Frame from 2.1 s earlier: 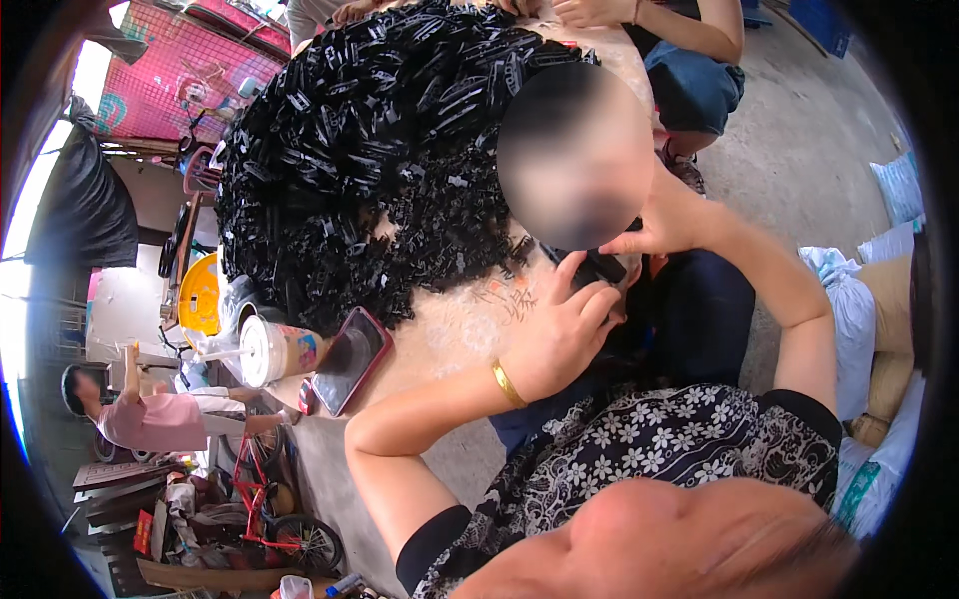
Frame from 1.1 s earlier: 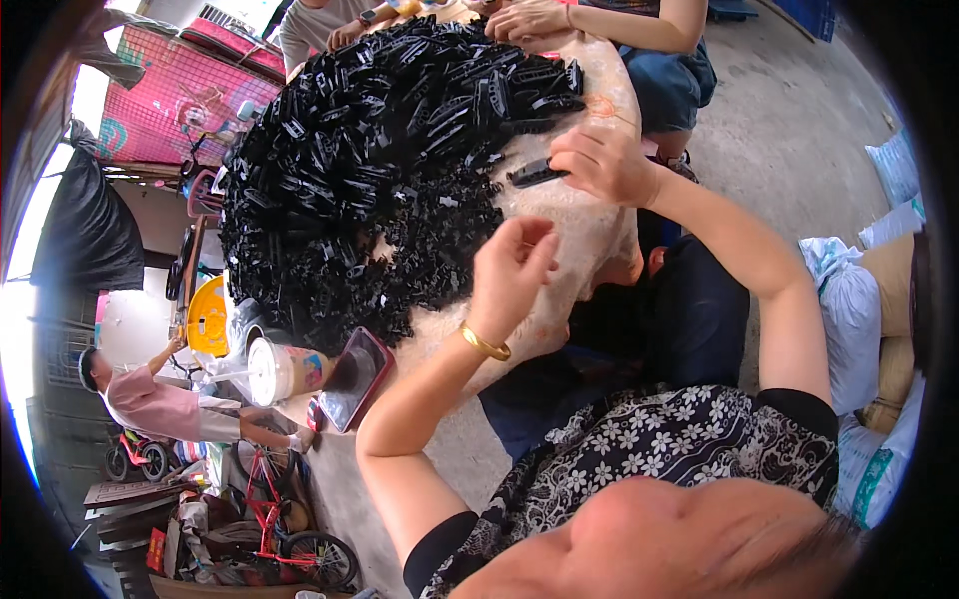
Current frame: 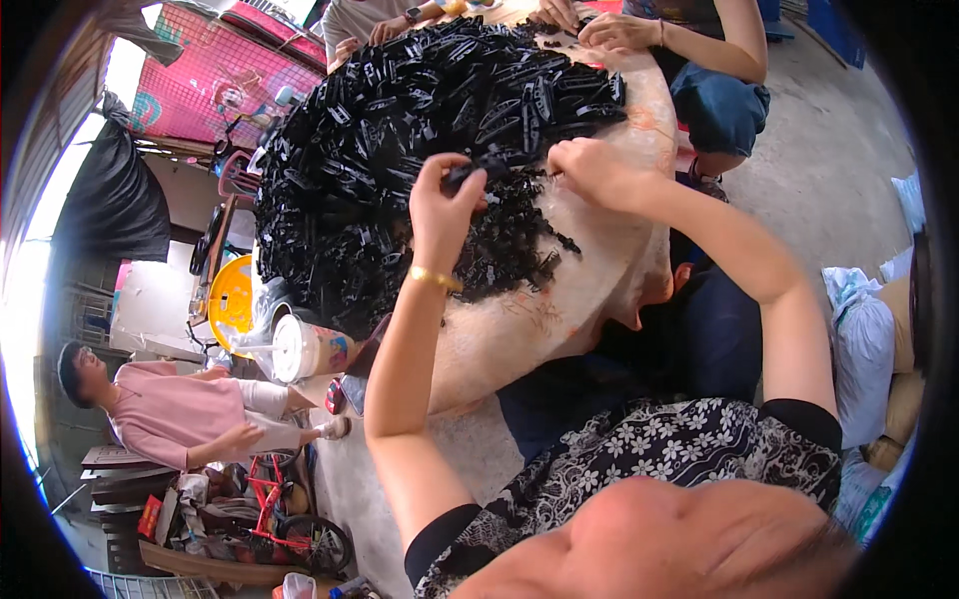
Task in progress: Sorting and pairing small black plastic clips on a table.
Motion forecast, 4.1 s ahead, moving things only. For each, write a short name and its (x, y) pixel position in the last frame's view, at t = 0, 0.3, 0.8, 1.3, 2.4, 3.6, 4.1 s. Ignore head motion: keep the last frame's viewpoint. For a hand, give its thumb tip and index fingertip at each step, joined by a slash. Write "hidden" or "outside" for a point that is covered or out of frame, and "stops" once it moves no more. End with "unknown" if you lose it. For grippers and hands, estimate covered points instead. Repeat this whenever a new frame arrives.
black oblong plastic clip: (465, 175) (529, 237) (512, 238) (530, 249) hidden hidden hidden
heap of small black plastic inserts: (502, 240) (502, 240) (502, 240) (502, 240) (476, 217) (477, 206) (477, 208)
large heap of black plastic clips: (405, 127) (405, 127) (405, 127) (405, 127) (364, 148) (360, 130) (418, 127)
left hand: (484, 178)/(470, 165) (528, 243)/(523, 224) (518, 238)/(521, 220) (531, 273)/(504, 229) (423, 260)/(361, 252) (449, 92)/(422, 75) (427, 95)/(420, 94)
right hand: (559, 180)/(561, 169) (536, 214)/(534, 205) (556, 248)/(545, 239) (555, 254)/(542, 233) (548, 242)/(538, 199) (547, 251)/(533, 202) (559, 251)/(541, 207)

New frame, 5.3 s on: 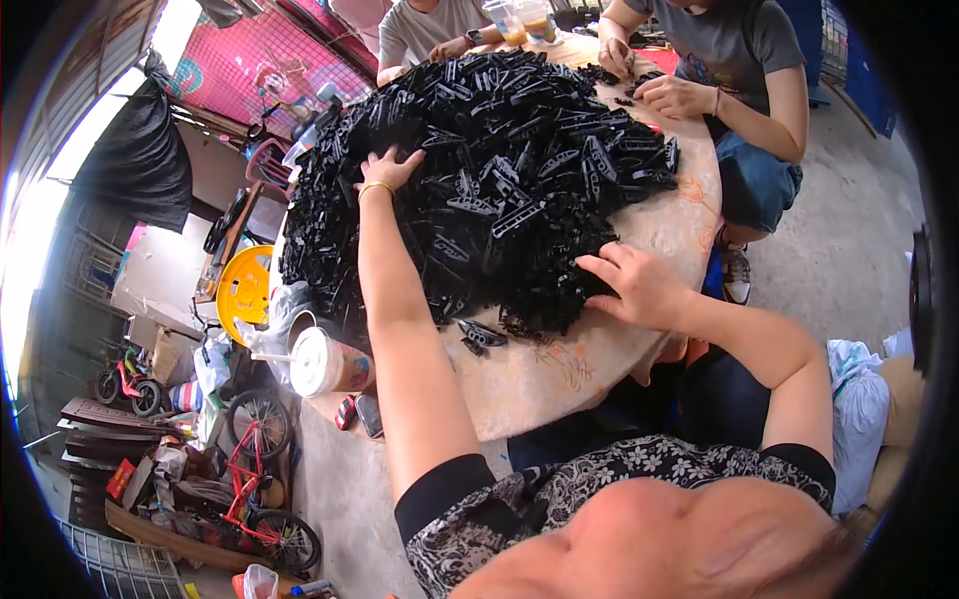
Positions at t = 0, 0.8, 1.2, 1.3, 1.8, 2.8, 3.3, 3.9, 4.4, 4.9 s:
large heap of black plastic clips: (465, 172) (455, 189) (466, 201) stops
black oblong plastic clip: hidden (407, 193) (557, 311) (595, 354) (576, 275) (571, 288) (597, 322) stops
black oblong plastic clip: hidden hidden hidden hidden hidden hidden hidden hidden (495, 249) (554, 276)
left hand: (421, 156)/(393, 150) (419, 188)/(407, 180) (545, 299)/(555, 289) (588, 340)/(592, 332) (576, 275)/(576, 261) (569, 288)/(569, 266) (547, 282)/(519, 264) (508, 267)/(485, 252) (496, 258)/(478, 245) (554, 280)/(547, 251)
right hand: (595, 304)/(584, 262) (595, 291)/(586, 262) (605, 265)/(609, 257) (602, 260)/(605, 251) (596, 241)/(590, 229) (590, 292)/(584, 269) (610, 329)/(607, 304) (614, 287)/(612, 283) (616, 269)/(612, 266) (599, 249)/(599, 239)

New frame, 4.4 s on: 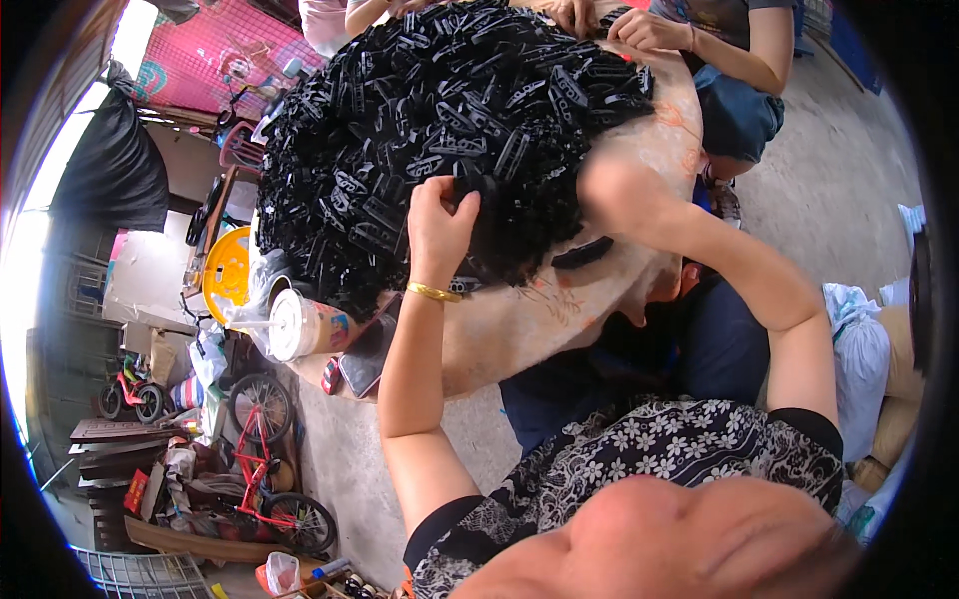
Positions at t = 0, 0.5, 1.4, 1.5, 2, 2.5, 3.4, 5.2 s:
black oblong plastic clip: (469, 186) (537, 203) (550, 222) (550, 223) (591, 262) (593, 273) stops
black oblong plastic clip: hidden hidden hidden hidden hidden (498, 190) (546, 216) (560, 227)
left hand: (472, 195)/(452, 184) (532, 208)/(523, 180) (554, 233)/(542, 205) (556, 231)/(543, 202) (490, 195)/(460, 189) (499, 193)/(482, 169) (551, 223)/(546, 201) (564, 248)/(561, 214)
right hand: (600, 197)/(594, 193) (578, 173)/(578, 164) (564, 239)/(553, 212) (569, 238)/(559, 212) (604, 246)/(603, 229) (619, 215)/(615, 203) (572, 211)/(570, 204) (582, 235)/(568, 209)

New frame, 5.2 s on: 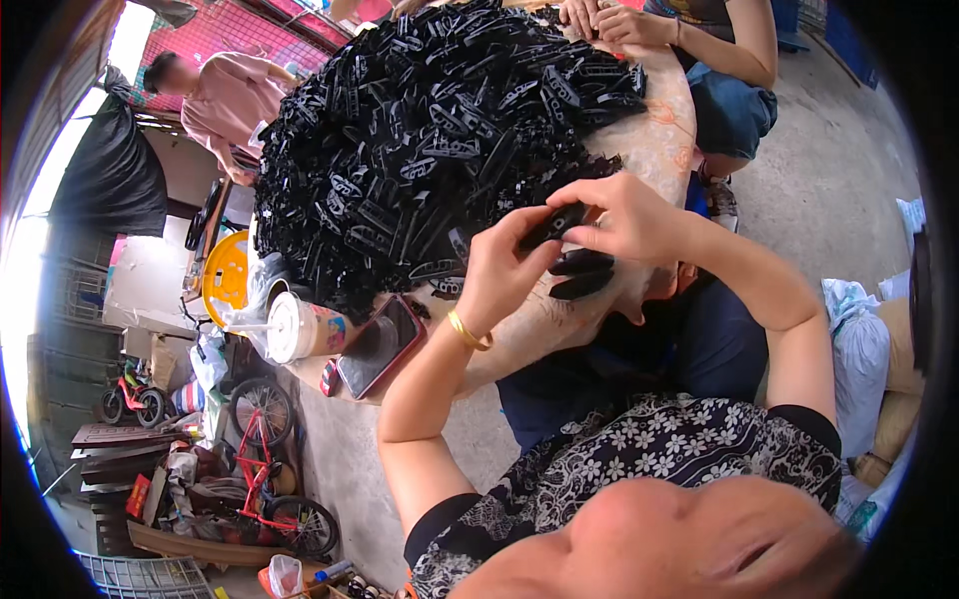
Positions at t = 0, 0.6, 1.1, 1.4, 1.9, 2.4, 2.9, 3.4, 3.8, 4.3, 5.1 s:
black oblong plastic clip: (551, 226) (573, 251) (575, 261) stops
black oblong plastic clip: hidden hidden (511, 202) (534, 200) (532, 201) (526, 204) stops
left hand: (557, 248)/(553, 214) (487, 243)/(453, 213) (478, 207)/(482, 188) (513, 215)/(512, 193) (508, 208)/(510, 187) (521, 218)/(517, 187) (529, 221)/(522, 191) stops
right hand: (574, 234)/(560, 209) (588, 254)/(583, 233) (591, 224)/(598, 212) (573, 192)/(576, 187) (548, 203)/(546, 189) (549, 204)/(546, 187) (551, 212)/(551, 200) stops

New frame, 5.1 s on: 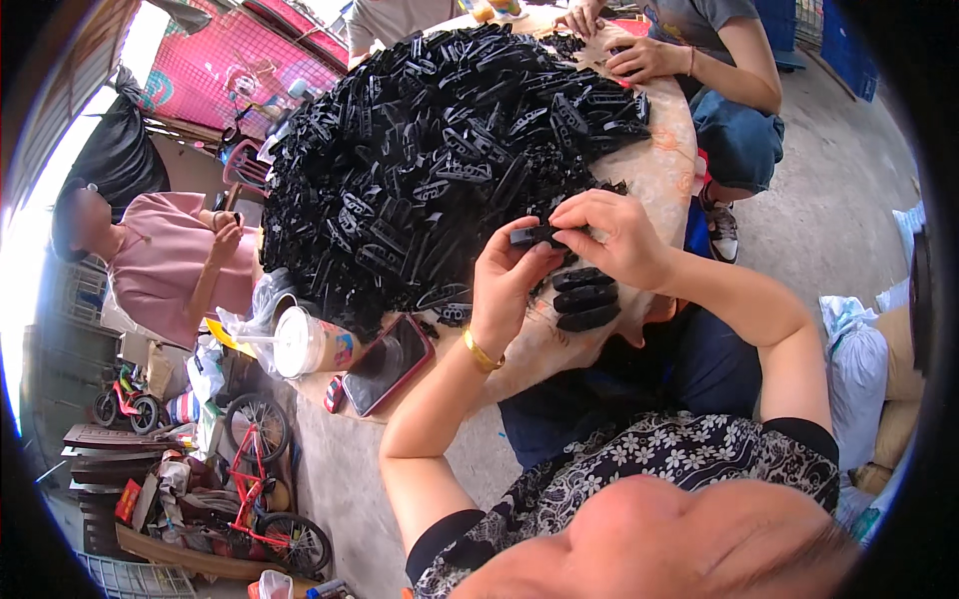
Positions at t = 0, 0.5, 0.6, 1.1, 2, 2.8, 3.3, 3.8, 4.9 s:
black oblong plastic clip: (539, 235) (540, 238) (545, 238) (586, 229) (608, 273) stops
black oblong plastic clip: hidden hidden hidden hidden (481, 169) (534, 232) (540, 237) (545, 233) (624, 258)
left hand: (542, 246)/(536, 219) (538, 244)/(536, 221) (541, 249)/(534, 221) (515, 231)/(498, 205) (492, 191)/(472, 162) (537, 243)/(529, 219) (538, 244)/(533, 221) (544, 241)/(539, 215) (457, 250)/(441, 227)
right hand: (564, 236)/(564, 225) (566, 252)/(559, 231) (563, 257)/(550, 228) (607, 243)/(592, 221) (606, 188)/(604, 180) (566, 239)/(561, 225) (562, 247)/(556, 225) (563, 242)/(559, 231) (626, 194)/(617, 183)

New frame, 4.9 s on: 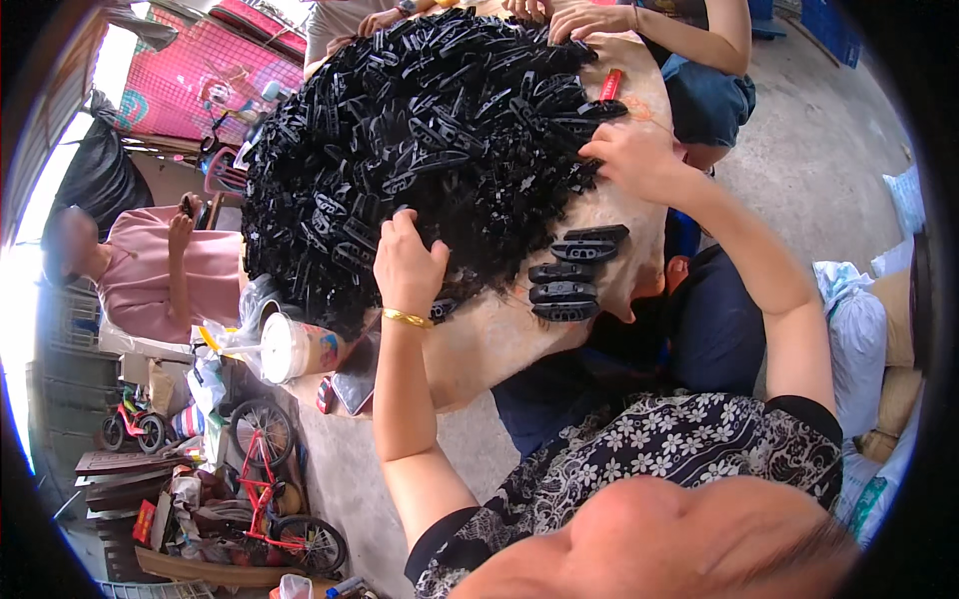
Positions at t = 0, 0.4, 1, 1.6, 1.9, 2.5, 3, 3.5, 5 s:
black oblong plastic clip: hidden (396, 202) (503, 216) (515, 231) (579, 224) (591, 228) stops
black oblong plastic clip: hidden hidden hidden hidden hidden (428, 240) (503, 232) (507, 231) (558, 250)
left hand: (431, 241)/(413, 220) (404, 208)/(393, 194) (492, 222)/(483, 204) (519, 237)/(502, 214) (414, 244)/(389, 231) (439, 245)/(433, 210) (512, 244)/(505, 216) (513, 238)/(510, 209) (443, 308)/(431, 280)
right hand: (600, 170)/(590, 159) (597, 155)/(598, 146) (535, 215)/(529, 206) (541, 243)/(527, 218) (595, 223)/(586, 211) (588, 180)/(588, 165) (538, 224)/(531, 216) (543, 232)/(531, 224) (582, 178)/(575, 168)

